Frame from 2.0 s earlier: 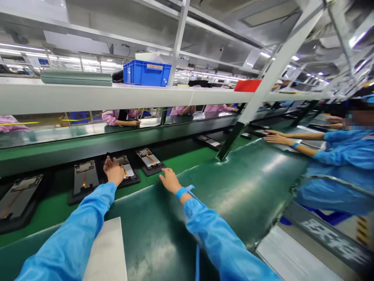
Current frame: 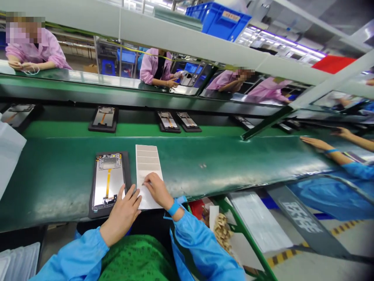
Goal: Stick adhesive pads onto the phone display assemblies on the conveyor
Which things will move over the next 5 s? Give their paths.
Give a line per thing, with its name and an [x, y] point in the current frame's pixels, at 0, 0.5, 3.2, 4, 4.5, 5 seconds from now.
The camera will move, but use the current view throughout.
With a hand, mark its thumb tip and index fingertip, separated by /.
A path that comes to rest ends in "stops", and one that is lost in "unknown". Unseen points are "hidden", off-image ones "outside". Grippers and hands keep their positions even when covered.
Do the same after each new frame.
flat white battery with black edge: hidden hidden outside [136, 200] [132, 198] [139, 203]
left hand: [141, 209]/[144, 197] [100, 188]/[108, 179] outside [141, 193]/[140, 181] [134, 186]/[134, 178] [141, 194]/[140, 180]
right hand: [147, 182]/[146, 183] [112, 167]/[111, 160] [126, 178]/[117, 172] [156, 207]/[152, 210] [152, 208]/[147, 209] [159, 201]/[157, 203]

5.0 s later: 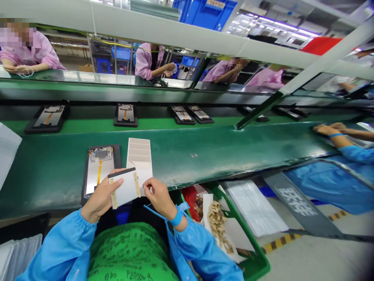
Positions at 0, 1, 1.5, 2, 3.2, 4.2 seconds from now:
flat white battery with black edge: [124, 187] [119, 184] [115, 179] [116, 185] [125, 191] [149, 198]
left hand: [125, 178]/[127, 168] [119, 173]/[121, 166] [115, 171]/[115, 163] [114, 178]/[118, 171] [120, 177]/[127, 171] [140, 173]/[157, 179]
right hand: [147, 186]/[145, 189] [143, 192]/[140, 187] [140, 196]/[136, 190] [136, 197]/[134, 195] [160, 175]/[154, 173] [218, 207]/[216, 203]

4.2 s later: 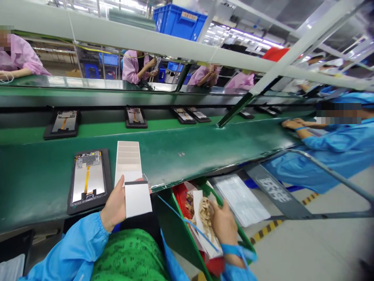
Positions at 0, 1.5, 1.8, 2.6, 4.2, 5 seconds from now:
display assembly in black tray: [89, 179] [89, 179] [89, 179] [89, 179] [91, 176] [132, 114]
display assembly in black tray: [136, 117] [136, 117] [136, 117] [136, 117] [136, 117] [161, 116]
flat white battery with black edge: [138, 198] [74, 196] [98, 181] [95, 181] [133, 116] [133, 116]
left hand: [127, 175]/[145, 179] [61, 183]/[61, 180] [85, 170]/[81, 168] [81, 172]/[82, 166] [86, 176]/[76, 167] [149, 118]/[147, 114]
right hand: [204, 201]/[202, 198] [90, 172]/[87, 171] [101, 173]/[102, 163] [101, 185]/[96, 178] [112, 187]/[107, 172] [169, 119]/[171, 120]

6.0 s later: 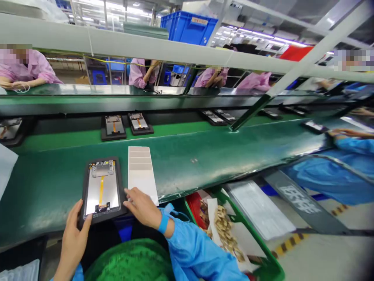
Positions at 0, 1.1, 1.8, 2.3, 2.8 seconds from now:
right hand: [129, 200]/[127, 190] [139, 184]/[136, 180] [138, 178]/[139, 179] [104, 173]/[107, 168] [103, 173]/[105, 169]

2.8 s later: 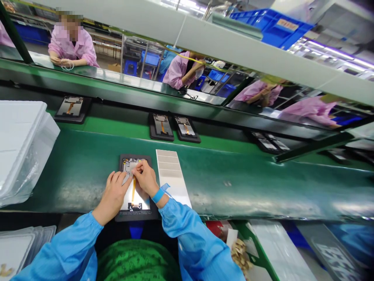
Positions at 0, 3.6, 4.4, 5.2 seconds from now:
flat white battery with black edge: hidden [180, 213] [179, 214] [168, 203]
right hand: [133, 171]/[136, 168] [195, 238]/[193, 226] [198, 222]/[194, 222] [173, 230]/[166, 226]

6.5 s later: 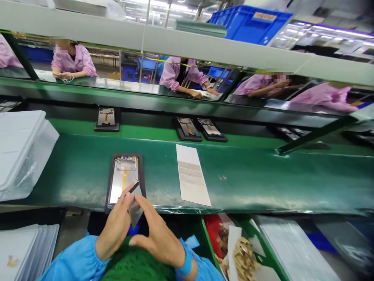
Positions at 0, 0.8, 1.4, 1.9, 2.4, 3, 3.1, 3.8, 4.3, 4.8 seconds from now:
display assembly in black tray: [125, 181] [125, 181] [125, 181] [125, 181] [125, 181] [125, 181] [125, 181] [125, 181] [128, 185] [170, 125]
flat white battery with black edge: [136, 205] [135, 215] [94, 197] [123, 195] [127, 189] [127, 190] [127, 190] [127, 190] [158, 129] [158, 129]
left hand: [126, 192]/[133, 184] [114, 188]/[118, 186] [84, 191]/[84, 182] [110, 186]/[108, 176] [121, 181]/[116, 175] [116, 183]/[116, 176] [116, 184]/[116, 177] [116, 185]/[117, 180] [118, 185]/[113, 173] [164, 123]/[156, 120]
right hand: [130, 239]/[137, 197] [132, 201]/[131, 188] [120, 196]/[120, 182] [128, 176]/[126, 176] [134, 197]/[133, 183] [135, 197]/[132, 184] [135, 197]/[132, 185] [136, 198]/[131, 186] [143, 203]/[144, 185] [239, 158]/[238, 153]

